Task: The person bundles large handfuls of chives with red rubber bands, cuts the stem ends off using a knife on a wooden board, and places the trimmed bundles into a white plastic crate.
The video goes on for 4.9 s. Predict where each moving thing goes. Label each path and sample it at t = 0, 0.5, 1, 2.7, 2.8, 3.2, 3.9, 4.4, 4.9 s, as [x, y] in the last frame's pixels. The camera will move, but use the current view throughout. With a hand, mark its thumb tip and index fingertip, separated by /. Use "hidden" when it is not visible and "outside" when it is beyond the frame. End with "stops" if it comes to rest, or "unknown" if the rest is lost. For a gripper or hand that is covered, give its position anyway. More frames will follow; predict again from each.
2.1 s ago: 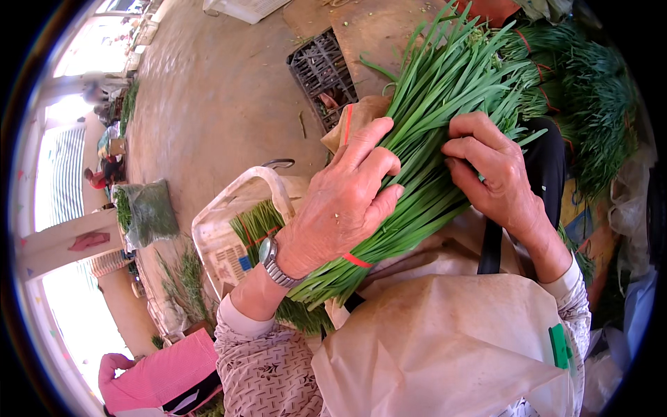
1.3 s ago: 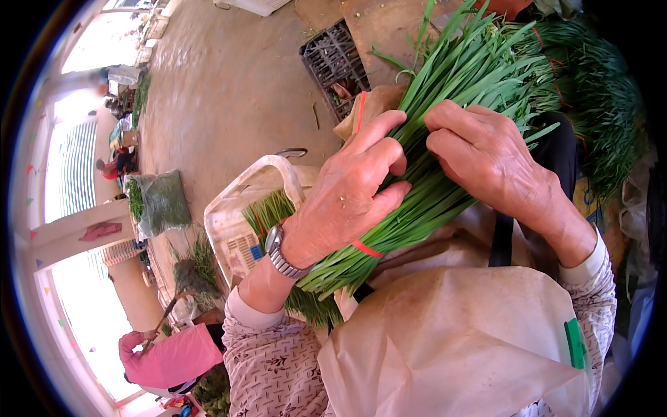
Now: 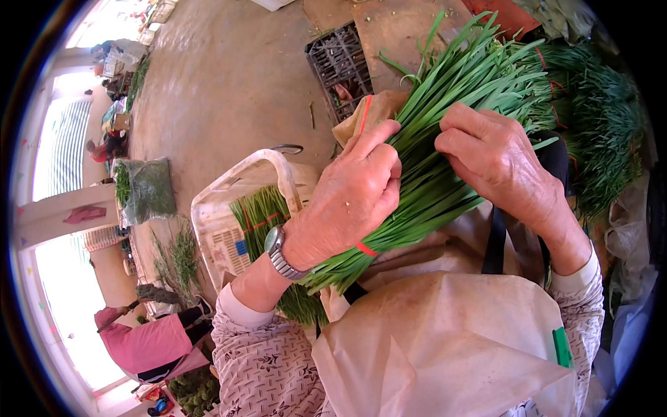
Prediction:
chive bundle tied with a red band: [425, 167] [423, 164] [419, 162] [446, 144] [447, 139] [444, 136] [429, 148] stops
left hand: [393, 185]/[387, 172] [391, 185]/[382, 173] [395, 185]/[380, 173] [426, 155]/[437, 54] [410, 121]/[393, 19] [420, 159]/[388, 84] [422, 155]/[391, 85] unknown
right hand: [457, 156]/[454, 149] [464, 117]/[459, 103] [414, 173]/[409, 171] [408, 261]/[410, 250] [410, 265]/[413, 254] [400, 231]/[410, 202] [482, 152]/[491, 145] [539, 135]/[539, 123] [500, 151]/[507, 149]

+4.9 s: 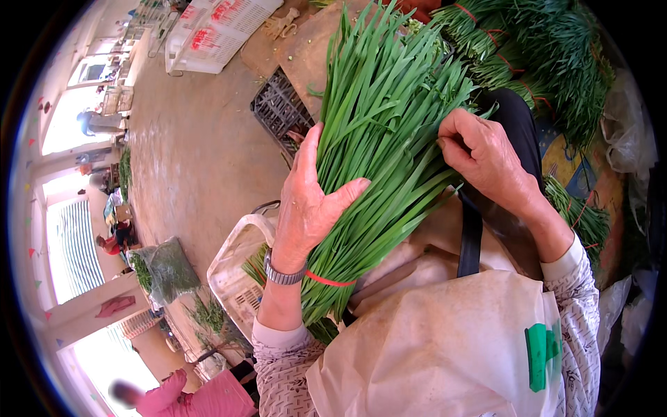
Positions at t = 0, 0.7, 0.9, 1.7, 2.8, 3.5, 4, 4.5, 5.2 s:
chive bundle tied with a red band: [377, 172] [342, 189] [355, 189] [375, 168] [378, 176] [378, 183] [381, 185] [372, 181] [361, 176]
left hand: [365, 181]/[317, 125] [306, 176]/[261, 137] [316, 176]/[266, 135] [345, 197]/[346, 160] [377, 211]/[340, 160] [371, 210]/[337, 157] [376, 208]/[338, 156] unknown
right hand: [445, 140]/[451, 136] [399, 252]/[392, 214] [409, 258]/[400, 216] [401, 252]/[391, 207] [423, 135]/[418, 126] [421, 143]/[418, 128] [427, 119]/[411, 133] [428, 101]/[427, 110] [392, 229]/[384, 186]

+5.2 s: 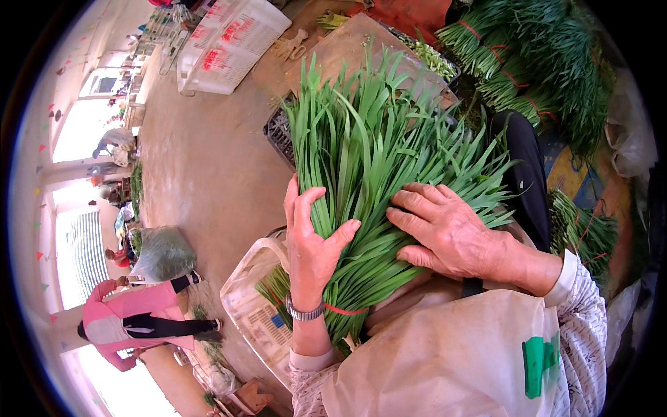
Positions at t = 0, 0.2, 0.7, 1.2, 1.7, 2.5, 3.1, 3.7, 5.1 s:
chive bundle tied with a red band: [373, 203] [376, 203] [382, 199] [373, 202] [370, 203] [376, 203] [379, 213] [380, 211] [349, 214]
left hand: [359, 221]/[321, 191] [361, 221]/[322, 189] [369, 223]/[327, 186] [373, 225]/[329, 187] [356, 212]/[327, 183] [367, 233]/[377, 214] [360, 223]/[363, 206] [363, 223]/[365, 212] [318, 224]/[271, 190]
right hand: [404, 254]/[396, 213] [429, 184]/[426, 168] [421, 145]/[407, 128] [429, 123]/[424, 118] [385, 242]/[392, 201] [392, 265]/[382, 209] [393, 156]/[392, 146] [398, 145]/[399, 142] [427, 271]/[394, 220]

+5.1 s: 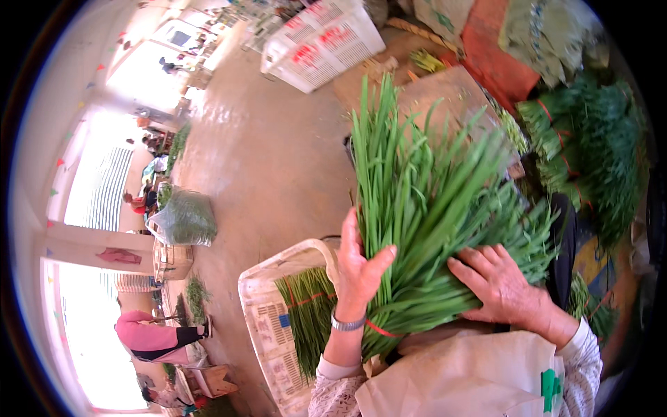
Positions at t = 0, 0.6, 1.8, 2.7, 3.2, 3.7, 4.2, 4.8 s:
chive bundle tied with a red band: [422, 245] [464, 233] [462, 248] [457, 277] [433, 297] [442, 293] [432, 288] [410, 301]
left hand: [393, 246]/[357, 201] [373, 278]/[340, 208] [399, 331]/[397, 281] [419, 338]/[422, 283] [417, 339]/[417, 316] [299, 349]/[297, 337] [424, 342]/[394, 268] [387, 354]/[390, 285]
right hand: [465, 312]/[456, 261] [445, 261]/[424, 230] [604, 229]/[604, 212] [505, 257]/[499, 233] [448, 327]/[417, 272] [458, 305]/[415, 273] [432, 328]/[401, 293] [474, 275]/[450, 234]

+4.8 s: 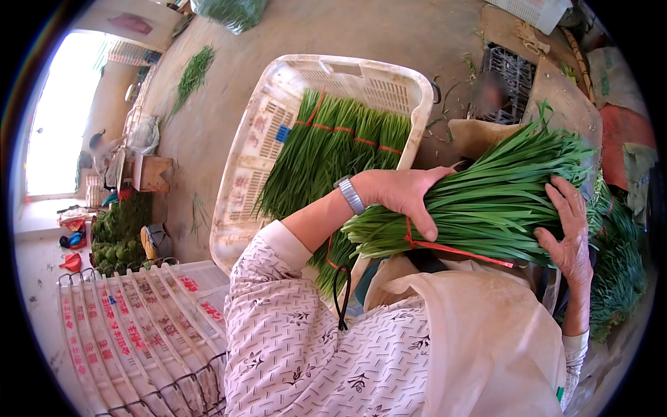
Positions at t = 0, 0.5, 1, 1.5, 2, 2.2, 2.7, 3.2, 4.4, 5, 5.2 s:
chive bundle tied with a red band: [479, 203] [480, 200] [485, 202] [562, 236] [545, 220] [540, 218] [535, 225] [544, 232] [528, 232] [548, 210] [571, 186]
left hand: [432, 239]/[459, 173] [422, 172]/[434, 150] [387, 233]/[398, 180] [463, 216]/[503, 159] [470, 218]/[480, 188] [475, 222]/[480, 196] [465, 229]/[487, 178] [507, 247]/[540, 203] [509, 257]/[529, 186] [546, 230]/[557, 204] [596, 182]/[586, 181]
right hand: [541, 231]/[552, 185] [437, 218]/[427, 192] [478, 244]/[471, 192] [542, 281]/[560, 233] [510, 221]/[517, 215] [505, 220]/[514, 217] [548, 26]/[527, 22] [623, 162]/[627, 151] [611, 268]/[616, 256] [550, 265]/[603, 221] [549, 208]/[601, 173]

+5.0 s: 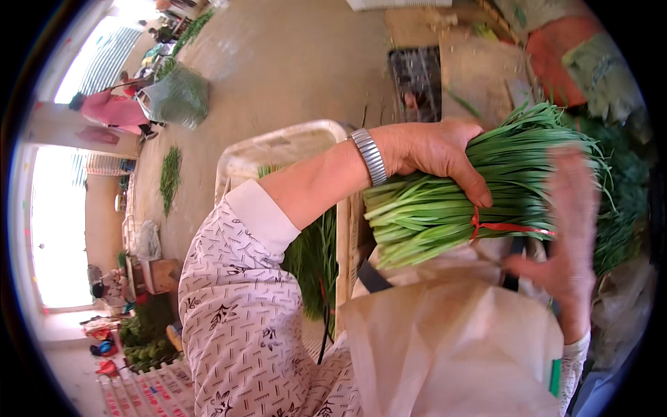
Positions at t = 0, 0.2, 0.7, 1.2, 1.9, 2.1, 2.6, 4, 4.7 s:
chive bundle tied with a red band: [485, 188] [496, 151] [523, 150] [498, 153] [435, 77] [398, 73] [398, 79] [311, 273] [340, 274]
left hand: [483, 210]/[497, 174] [520, 130]/[516, 134] [538, 86]/[540, 126] [514, 87]/[517, 133] [389, 74]/[423, 60] [362, 63]/[387, 48] [371, 72]/[387, 56] [311, 322]/[310, 301] [332, 320]/[327, 301]
right hand: [516, 237]/[545, 165] [488, 184]/[516, 118] [506, 176]/[543, 109] [493, 180]/[522, 110] [482, 113]/[469, 58] [480, 154]/[482, 131] [440, 138]/[444, 136] [592, 113]/[583, 120] [577, 100]/[568, 111]

